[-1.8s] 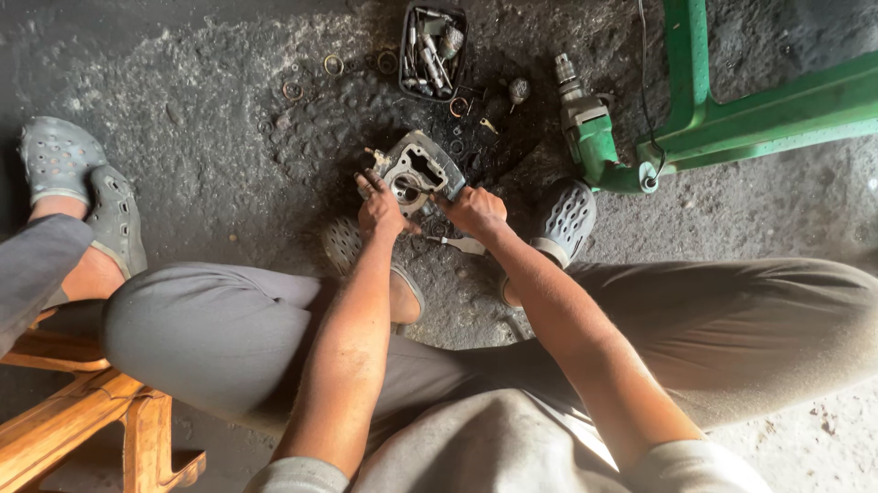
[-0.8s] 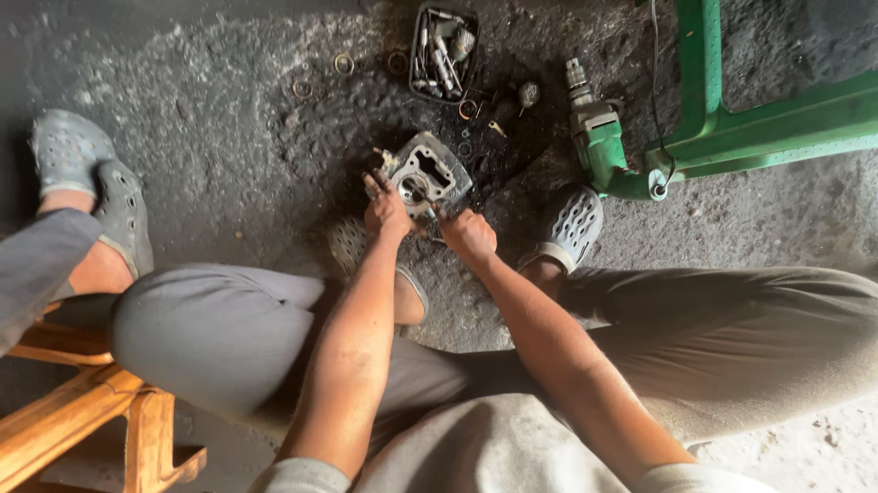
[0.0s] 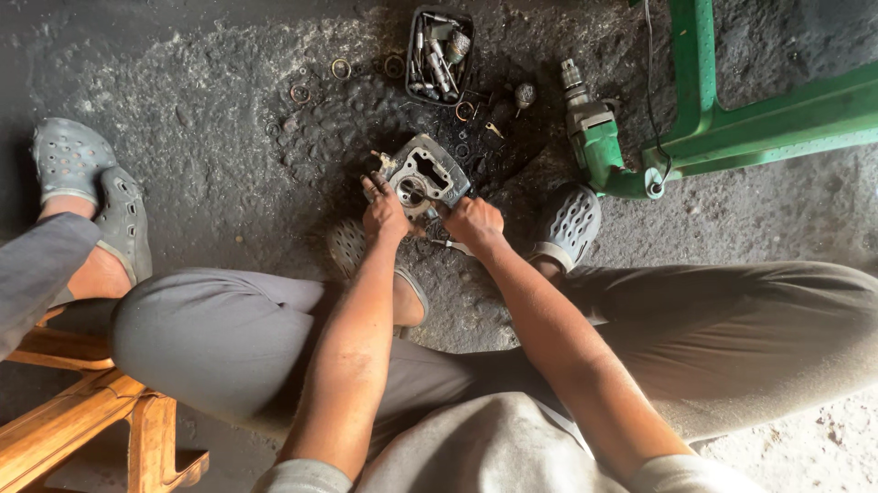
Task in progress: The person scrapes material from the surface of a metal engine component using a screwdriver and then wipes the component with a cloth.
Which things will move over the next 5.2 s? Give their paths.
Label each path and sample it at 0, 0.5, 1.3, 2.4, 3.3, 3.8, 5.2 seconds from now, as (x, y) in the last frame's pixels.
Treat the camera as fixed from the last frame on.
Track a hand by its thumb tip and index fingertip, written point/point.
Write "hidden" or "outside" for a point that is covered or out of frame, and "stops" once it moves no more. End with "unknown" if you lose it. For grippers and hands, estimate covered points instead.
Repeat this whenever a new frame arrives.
screwdriver with yellow and dark handle: (438, 207) (440, 186) (444, 151) (444, 159) (425, 160) hidden (412, 142)
left hand: (397, 219)/(366, 171) (427, 228)/(368, 169) (434, 224)/(372, 175) (435, 223)/(371, 171) (438, 222)/(373, 171) (441, 220)/(377, 168) (446, 215)/(384, 166)
right hand: (436, 199)/(462, 218) (438, 163)/(451, 176) (459, 149)/(464, 135) (448, 162)/(476, 154) (432, 160)/(455, 151) (405, 192)/(406, 178) (408, 143)/(418, 123)

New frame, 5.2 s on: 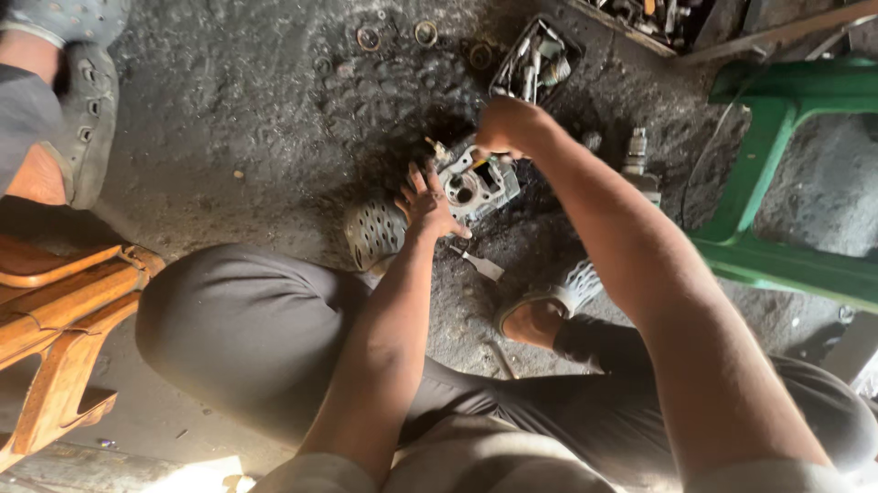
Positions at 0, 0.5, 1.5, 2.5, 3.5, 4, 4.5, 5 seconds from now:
finned metal cylinder head: (472, 181) (472, 174) (478, 201) (465, 176) (456, 173) (455, 175) (457, 174) (462, 178)
screwdriver with yellow and dark handle: (479, 156) (482, 214) (645, 323) (625, 301) (508, 238) (469, 227) (476, 236) (476, 240)
left hand: (467, 234)/(423, 158) (467, 231)/(422, 151) (445, 188)/(431, 180) (479, 168)/(449, 164) (471, 158)/(383, 144) (465, 164)/(382, 145) (472, 162)/(385, 148) (476, 159)/(388, 141)
right hand: (478, 158)/(491, 140) (484, 215)/(487, 207) (669, 328)/(660, 332) (643, 315)/(639, 310) (507, 247)/(504, 264) (468, 234)/(454, 242) (476, 244)/(461, 251) (477, 240)/(477, 240)

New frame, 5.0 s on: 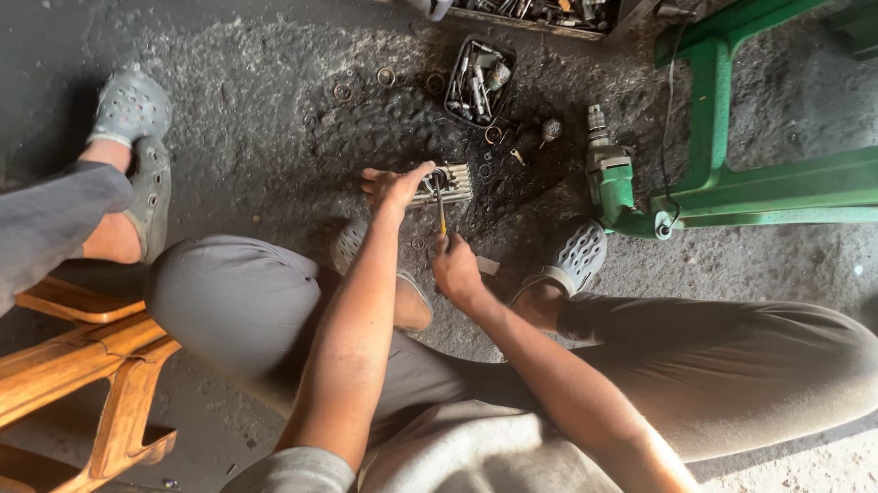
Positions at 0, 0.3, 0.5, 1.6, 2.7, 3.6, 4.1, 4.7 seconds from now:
screwdriver with yellow and dark handle: (444, 230) (441, 229) (441, 224) (432, 218) (445, 217) (442, 222) (440, 216) (457, 221)
right hand: (443, 228)/(449, 232) (437, 233)/(443, 237) (440, 232)/(442, 240) (431, 225)/(421, 237) (444, 225)/(447, 232) (444, 228)/(447, 235) (439, 219)/(433, 238) (459, 234)/(464, 236)

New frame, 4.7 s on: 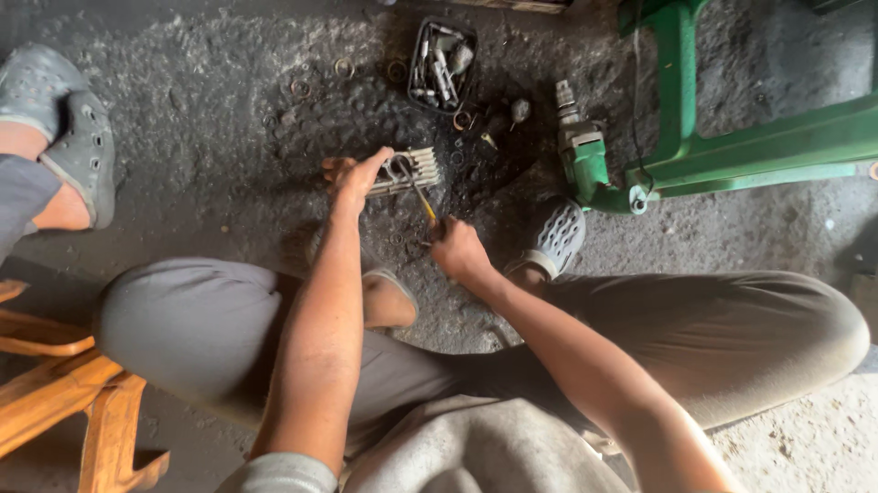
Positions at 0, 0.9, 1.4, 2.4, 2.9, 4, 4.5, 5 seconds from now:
screwdriver with yellow and dark handle: (431, 212) (430, 202) (424, 200) (421, 198) (428, 203) (416, 209) (415, 209) (422, 214)
right hand: (434, 227)/(438, 227) (432, 208)/(439, 220) (432, 221)/(443, 221) (434, 220)/(435, 227) (431, 213)/(450, 233) (418, 217)/(428, 239) (420, 232)/(423, 213) (430, 235)/(435, 240)

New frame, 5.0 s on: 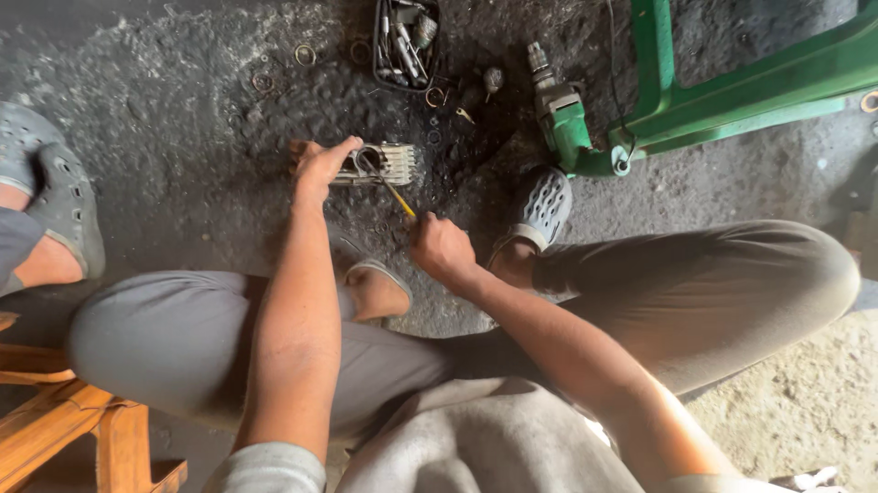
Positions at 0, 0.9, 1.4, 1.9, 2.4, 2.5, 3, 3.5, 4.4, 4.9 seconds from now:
finned metal cylinder head: (368, 164) (372, 169) (373, 169) (375, 173) (374, 179) (384, 178) (382, 193) (389, 191) stops
screwdriver with yellow and dark handle: (409, 211) (395, 202) (395, 202) (401, 205) (411, 219) (422, 221) hidden hidden (400, 167) (399, 177)
left hand: (362, 145)/(322, 155) (367, 148)/(298, 153) (367, 151)/(311, 155) (365, 156)/(310, 160) (372, 162)/(316, 160) (381, 166)/(312, 154) (367, 154)/(337, 158) (353, 158)/(341, 164) (347, 150)/(343, 153) (346, 153)/(343, 155)
right hand: (418, 231)/(425, 235) (398, 204)/(396, 228) (404, 217)/(413, 239) (405, 209)/(419, 220) (419, 231)/(425, 244) (431, 238)/(439, 237) (394, 174)/(405, 181) (369, 172)/(381, 157) (403, 164)/(436, 139) (405, 175)/(419, 149)

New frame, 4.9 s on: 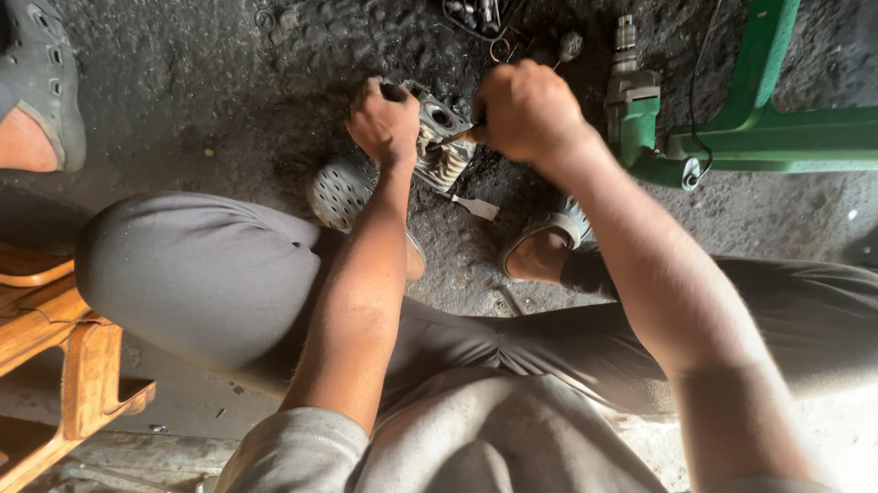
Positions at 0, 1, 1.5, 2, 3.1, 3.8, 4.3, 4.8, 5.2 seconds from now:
finned metal cylinder head: (431, 138) (432, 144) (440, 138) (445, 129) (408, 122) stops
screwdriver with yellow and dark handle: (465, 134) (489, 164) (507, 157) (505, 159) (478, 130) (475, 136) (477, 142) (475, 145) (487, 158)
left hand: (394, 91)/(389, 92) (390, 91)/(381, 88) (420, 72)/(408, 82) (452, 79)/(427, 58) (420, 51)/(407, 48) (427, 46)/(414, 46) (423, 40)/(408, 39) (421, 53)/(407, 47) (420, 53)/(406, 43)
right hand: (473, 133)/(495, 107) (500, 167)/(512, 159) (518, 163)/(527, 154) (514, 172)/(524, 167) (474, 137)/(497, 101) (480, 143)/(499, 140) (487, 143)/(515, 140) (492, 161)/(508, 161) (492, 161)/(500, 158)

